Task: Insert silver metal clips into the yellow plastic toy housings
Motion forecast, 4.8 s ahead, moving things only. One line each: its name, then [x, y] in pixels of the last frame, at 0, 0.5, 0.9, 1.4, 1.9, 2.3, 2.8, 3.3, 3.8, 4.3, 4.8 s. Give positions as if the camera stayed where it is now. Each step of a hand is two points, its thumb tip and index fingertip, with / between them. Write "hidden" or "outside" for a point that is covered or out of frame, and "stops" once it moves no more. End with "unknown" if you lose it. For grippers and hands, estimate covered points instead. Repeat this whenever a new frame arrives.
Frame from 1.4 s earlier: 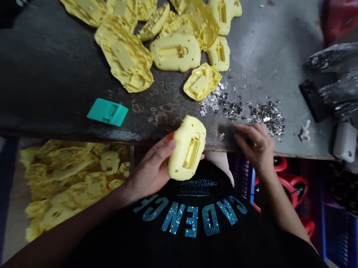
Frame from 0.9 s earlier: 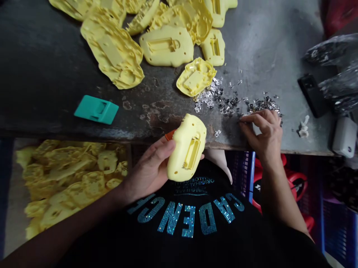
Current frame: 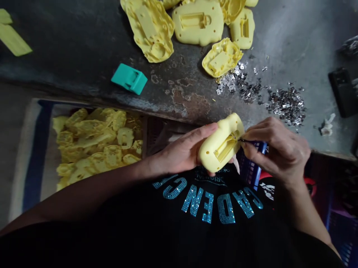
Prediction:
yellow plastic toy housing: [222, 143] [223, 146] [222, 145] [220, 146] [225, 150] [213, 149] [117, 139] hidden hidden hidden hidden
yellow plastic toy housing: [222, 58] [222, 58] [222, 58] [222, 58] [222, 58] [222, 58] [219, 57] [228, 38] [203, 142] [196, 134] [208, 147]
small silver metal clip: [239, 139] [235, 142] [231, 141] hidden hidden hidden hidden hidden hidden hidden hidden
small silver metal clip: hidden hidden hidden hidden hidden hidden hidden hidden [235, 117] [232, 118] [229, 129]
left hand: [218, 123]/[240, 128] [220, 126]/[239, 132] [216, 126]/[238, 130] [215, 132]/[232, 129] [226, 164]/[232, 129] [204, 168]/[214, 137] [128, 153]/[113, 131] unknown
right hand: [240, 142]/[241, 144] [239, 147]/[228, 144] [247, 145]/[237, 140] [239, 149]/[227, 143] [224, 148]/[232, 118] [220, 141]/[227, 118] [219, 84]/[219, 79] [234, 52]/[234, 61] [242, 123]/[241, 122] [235, 121]/[235, 122] [233, 138]/[227, 137]

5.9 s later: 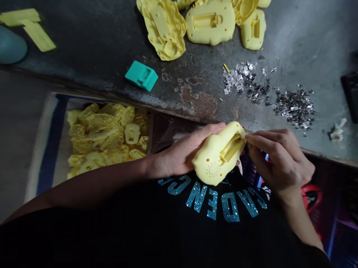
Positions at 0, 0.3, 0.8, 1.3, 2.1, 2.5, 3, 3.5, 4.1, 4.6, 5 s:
yellow plastic toy housing: [220, 153] [224, 149] [241, 142] [210, 127] [200, 102] [210, 121] [221, 137] [221, 139] [222, 137] [234, 144] [236, 137]
small silver metal clip: hidden hidden hidden hidden [244, 110] [234, 118] [235, 130] [235, 131] [232, 132] hidden hidden
left hand: [227, 123]/[246, 137] [237, 127]/[240, 121] [240, 160]/[246, 137] [201, 166]/[202, 90] [184, 103]/[209, 97] [202, 105]/[224, 113] [216, 119]/[239, 128] [219, 118]/[240, 133] [221, 119]/[243, 129] [234, 155]/[240, 126] [232, 148]/[237, 137]
right hand: [247, 145]/[242, 140] [237, 143]/[241, 130] [243, 142]/[249, 132] [223, 128]/[220, 127] [245, 110]/[246, 110] [236, 120]/[235, 118] [240, 135]/[230, 132] [240, 140]/[228, 138] [245, 138]/[239, 134] [236, 141]/[243, 117] [237, 137]/[253, 111]

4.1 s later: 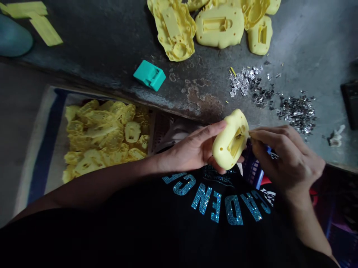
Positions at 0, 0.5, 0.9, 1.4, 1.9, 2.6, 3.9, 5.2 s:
yellow plastic toy housing: [230, 139] [240, 146] [241, 142] [206, 114] [206, 109] [216, 122] [231, 147] [231, 144]
small silver metal clip: hidden hidden hidden hidden hidden [252, 128] [246, 133] [240, 136]
left hand: [230, 122]/[248, 132] [243, 157]/[247, 129] [240, 151]/[243, 140] [201, 113]/[206, 93] [198, 104]/[208, 99] [210, 114]/[222, 109] [228, 125]/[243, 140] [232, 134]/[239, 135]
right hand: [251, 141]/[247, 138] [241, 144]/[251, 120] [242, 140]/[261, 115] [250, 99]/[245, 97] [253, 117]/[250, 116] [255, 128]/[251, 131] [253, 140]/[248, 137] [245, 133]/[249, 136]

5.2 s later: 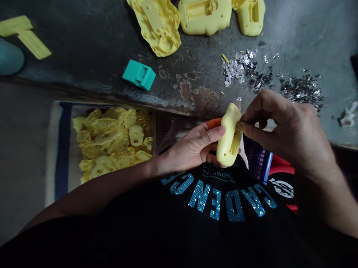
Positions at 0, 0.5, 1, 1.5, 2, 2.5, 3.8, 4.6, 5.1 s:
yellow plastic toy housing: [229, 136] [227, 135] [228, 110] [215, 92] [205, 116] [221, 131] [222, 135] [214, 137] [161, 122]
small silver metal clip: [237, 127] [236, 123] [238, 103] hidden hidden hidden hidden hidden hidden
small silver metal clip: hidden hidden hidden hidden [236, 104] [233, 118] [230, 123] hidden hidden
left hand: [227, 125]/[237, 126] [224, 122]/[241, 121] [232, 93]/[232, 98] [217, 90]/[212, 75] [200, 101]/[212, 105] [212, 112]/[236, 123] [216, 118]/[242, 120] [214, 142]/[224, 122] [153, 128]/[172, 127]
right hand: [243, 122]/[247, 125] [249, 126]/[244, 127] [266, 111]/[263, 111] [256, 112]/[252, 114] [240, 104]/[236, 108] [233, 118]/[238, 115] [242, 124]/[232, 125] [220, 133]/[220, 100] [167, 115]/[137, 82]

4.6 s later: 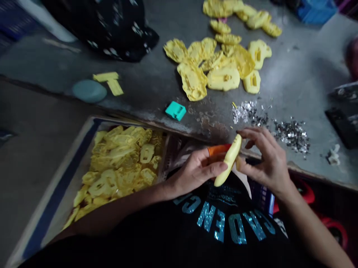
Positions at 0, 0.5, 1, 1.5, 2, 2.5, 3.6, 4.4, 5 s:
yellow plastic toy housing: [228, 160] [189, 144] hidden hidden hidden hidden hidden hidden hidden
large yellow plastic toy housing: [193, 80] [193, 80] [193, 78] [228, 143] [228, 143] [231, 157] [232, 157] [235, 160] [235, 158]
left hand: [230, 163]/[235, 149] [183, 148]/[192, 148] [142, 156]/[133, 143] [218, 161]/[223, 124] [225, 120]/[241, 132] [230, 138]/[243, 151] [233, 139]/[245, 154] [236, 141]/[246, 157] [239, 140]/[247, 155]
right hand: [232, 157]/[235, 135] [195, 140]/[186, 119] [205, 92]/[202, 96] [246, 156]/[234, 154] [281, 143]/[277, 141] [274, 143]/[270, 144] [275, 136]/[272, 135] [272, 133]/[271, 132] [267, 150]/[259, 146]

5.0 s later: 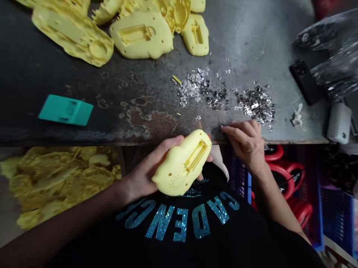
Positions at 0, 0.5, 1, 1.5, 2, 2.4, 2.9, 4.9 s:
large yellow plastic toy housing: [182, 163] [184, 160] [187, 168] [190, 178] [193, 179] [195, 180] [195, 182] hidden
small silver metal clip: [222, 127] [221, 127] [210, 145] [212, 154] [214, 159] [215, 156] [214, 155] hidden
right hand: [230, 132]/[221, 130] [223, 130]/[223, 129] [215, 151]/[210, 150] [217, 158]/[211, 161] [219, 161]/[217, 167] [220, 158]/[218, 163] [219, 158]/[214, 161] [225, 138]/[223, 135]

